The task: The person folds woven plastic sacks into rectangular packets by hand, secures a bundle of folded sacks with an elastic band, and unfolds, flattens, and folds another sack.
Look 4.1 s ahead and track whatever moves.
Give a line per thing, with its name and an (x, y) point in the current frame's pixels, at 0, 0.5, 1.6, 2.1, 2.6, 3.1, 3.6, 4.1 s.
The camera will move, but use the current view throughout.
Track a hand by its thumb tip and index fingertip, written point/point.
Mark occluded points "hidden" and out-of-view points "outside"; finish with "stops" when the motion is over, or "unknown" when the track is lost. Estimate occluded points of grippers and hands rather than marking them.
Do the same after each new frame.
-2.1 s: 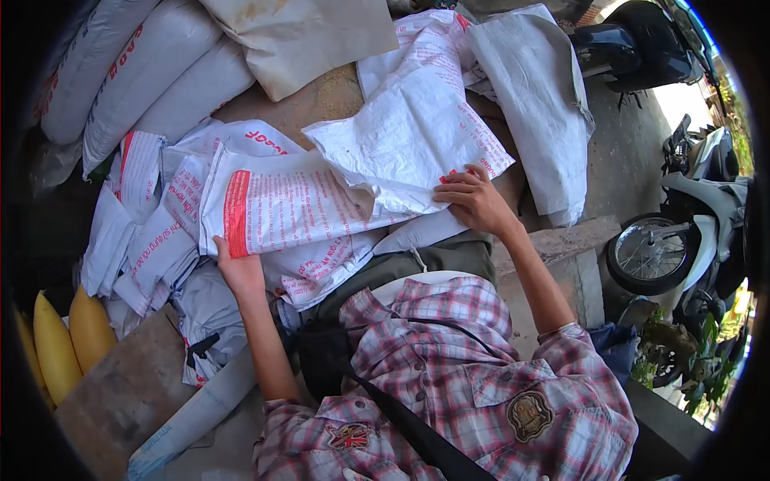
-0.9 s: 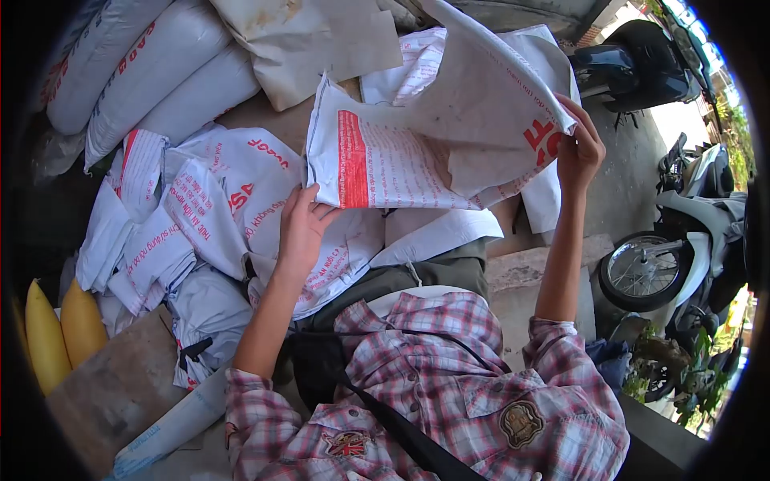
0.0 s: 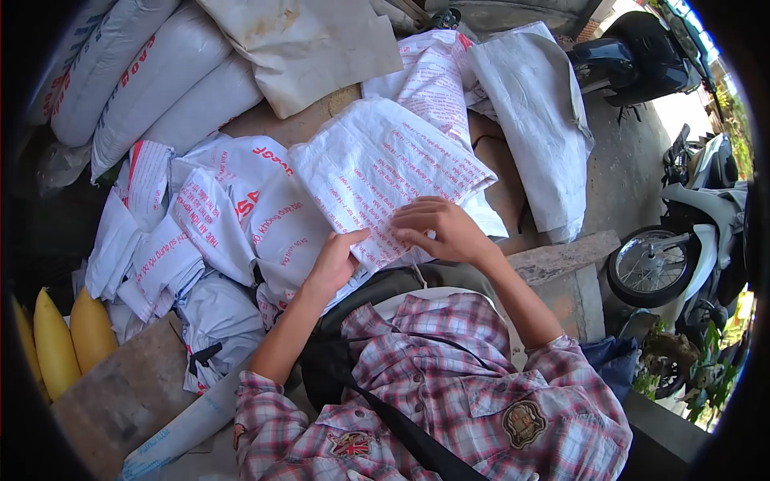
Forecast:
white woven sack with red print: (387, 174) (434, 222) (485, 100) (436, 201) (428, 200) (424, 197) (429, 199) (405, 190)
thin green string: hidden hidden hidden (510, 175) (510, 175) (510, 175) (413, 171) (549, 149)
left hand: (368, 230)/(371, 219) (379, 286)/(390, 265) (373, 131)/(374, 121) (350, 220)/(370, 206) (373, 206)/(373, 201) (373, 192)/(369, 176) (378, 193)/(378, 178) (334, 184)/(336, 168)
right hand: (411, 235)/(402, 212) (491, 194)/(488, 190) (563, 131)/(563, 113) (515, 232)/(503, 216) (453, 206)/(457, 179) (411, 203)/(416, 176) (402, 189)/(414, 195) (566, 175)/(564, 176)

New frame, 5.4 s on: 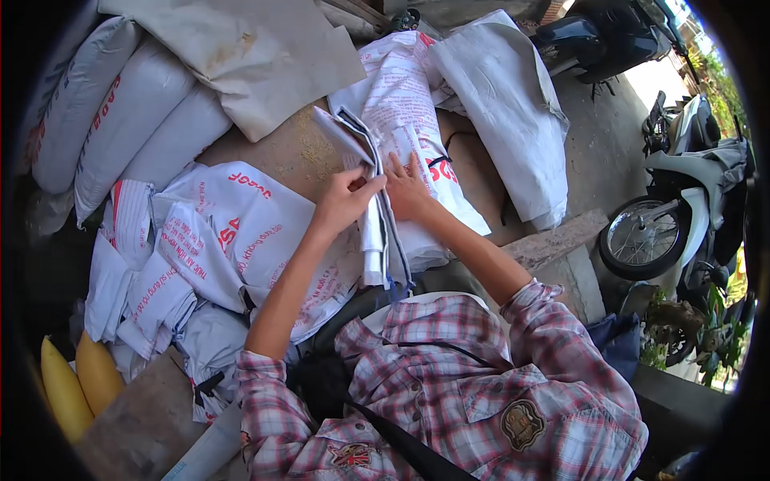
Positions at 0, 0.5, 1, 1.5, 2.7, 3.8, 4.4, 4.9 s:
white woven sack with red print: (387, 198) (415, 201) (402, 188) (390, 200) (396, 204) (386, 135) (373, 151) (424, 75)
left hand: (379, 184)/(376, 175) (418, 181)/(398, 159) (372, 164)/(379, 160) (360, 151)/(368, 156) (344, 184)/(347, 190) (378, 131)/(378, 130) (325, 130)/(344, 123) (371, 123)/(367, 99)
right hand: (376, 209)/(371, 173) (467, 166)/(457, 173) (428, 145)/(433, 141) (403, 150)/(405, 146) (383, 192)/(377, 176) (376, 204)/(368, 183) (392, 158)/(397, 146) (454, 114)/(453, 89)

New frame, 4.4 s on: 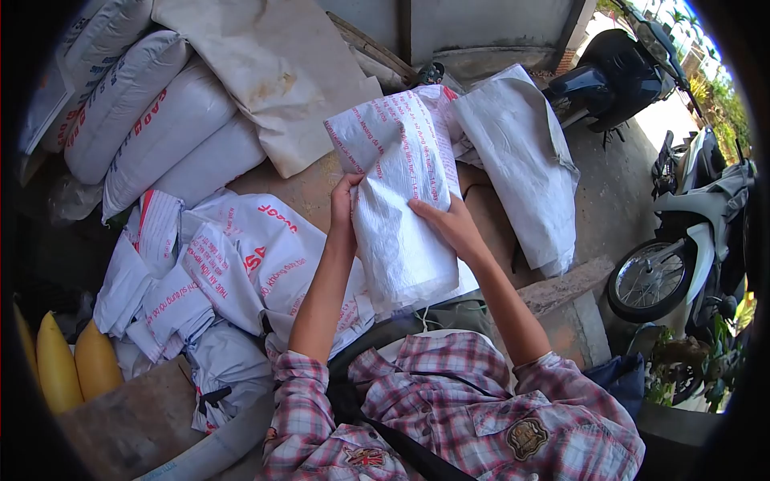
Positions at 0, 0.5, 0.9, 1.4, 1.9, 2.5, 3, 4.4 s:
white woven sack with red print: (399, 198) (445, 135) (445, 264) (449, 241) (441, 237) stops
left hand: (359, 176)/(375, 171) (401, 174)/(398, 153) (412, 275)/(426, 244) (417, 274)/(412, 260) (430, 261)/(410, 221) (418, 265)/(395, 237) (419, 252)/(403, 209) (420, 252)/(404, 241)
right hand: (417, 205)/(420, 195) (470, 169)/(470, 147) (475, 278)/(470, 259) (474, 266)/(483, 250) (472, 248)/(474, 244) (476, 241)/(471, 238) (471, 246)/(460, 233) (464, 244)/(467, 244)

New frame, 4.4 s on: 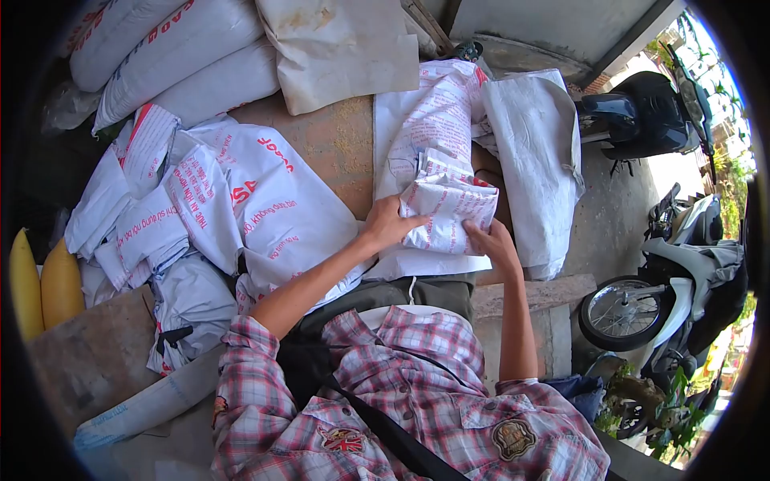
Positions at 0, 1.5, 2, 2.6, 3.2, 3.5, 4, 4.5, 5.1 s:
white woven sack with red print: (448, 210) (264, 154) (95, 224) stops
left hand: (428, 221)/(412, 205) (229, 196)/(233, 184) (142, 234)/(159, 234) (290, 222)/(297, 223) (284, 226)/(291, 226) (283, 227)/(290, 227) (285, 228)/(291, 229) (368, 192)/(374, 198) (487, 185)/(473, 182)
right hand: (471, 224)/(473, 224) (430, 240)/(420, 221) (447, 237)/(439, 222) (553, 232)/(569, 223) (563, 176)/(565, 175) (561, 178)/(565, 175) (567, 183)/(568, 178) (523, 270)/(515, 252) (508, 299)/(504, 285)

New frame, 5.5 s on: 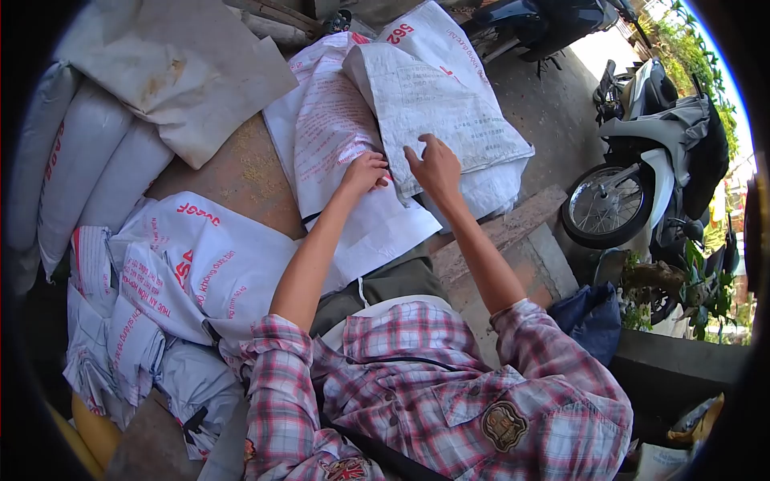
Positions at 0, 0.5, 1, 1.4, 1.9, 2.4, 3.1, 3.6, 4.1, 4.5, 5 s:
white woven sack with green print: (436, 114) (433, 131) (446, 195) (457, 188) (408, 99) (168, 56) (294, 178) (286, 231) (280, 224) (277, 219) (285, 234)
left hand: (385, 172)/(383, 158) (334, 158)/(344, 162) (373, 142)/(374, 150) (372, 132)/(369, 135) (255, 6)/(266, 1) unknown
right hand: (409, 152)/(423, 140) (422, 175)/(412, 171) (447, 305)/(434, 298) (498, 306)/(483, 305) (593, 104)/(577, 77) (478, 58)/(463, 36) (424, 163)/(410, 146) (414, 245)/(399, 223) (427, 247)/(426, 233) (442, 252)/(438, 245) (449, 277)/(445, 273)

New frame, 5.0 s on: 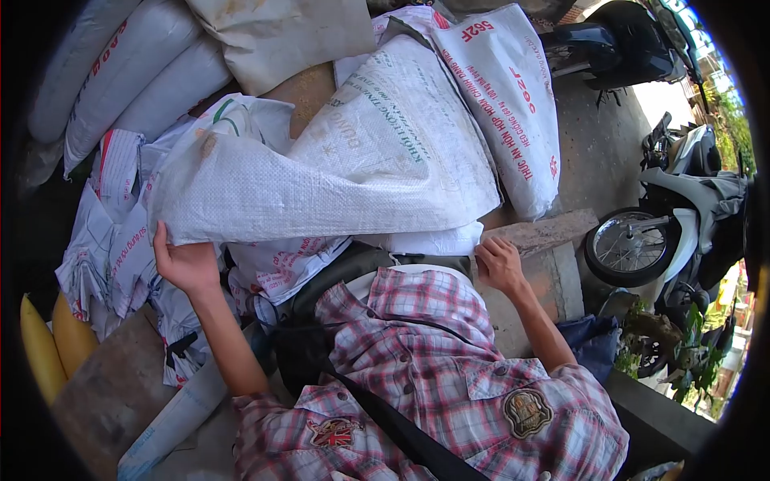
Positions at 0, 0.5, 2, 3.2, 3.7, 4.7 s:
white woven sack with green print: (337, 174) (339, 184) outside (349, 176) (355, 192) (405, 189)
left hand: (159, 226)/(167, 197) (154, 243)/(168, 211) (40, 204)/(42, 179) (139, 276)/(144, 256) (151, 289)/(124, 281) (147, 243)/(150, 234)
right hand: (482, 259)/(480, 254) (480, 244)/(468, 241) (648, 88)/(642, 64) (574, 189)/(569, 185) (598, 191)/(598, 188) (612, 140)/(601, 118)

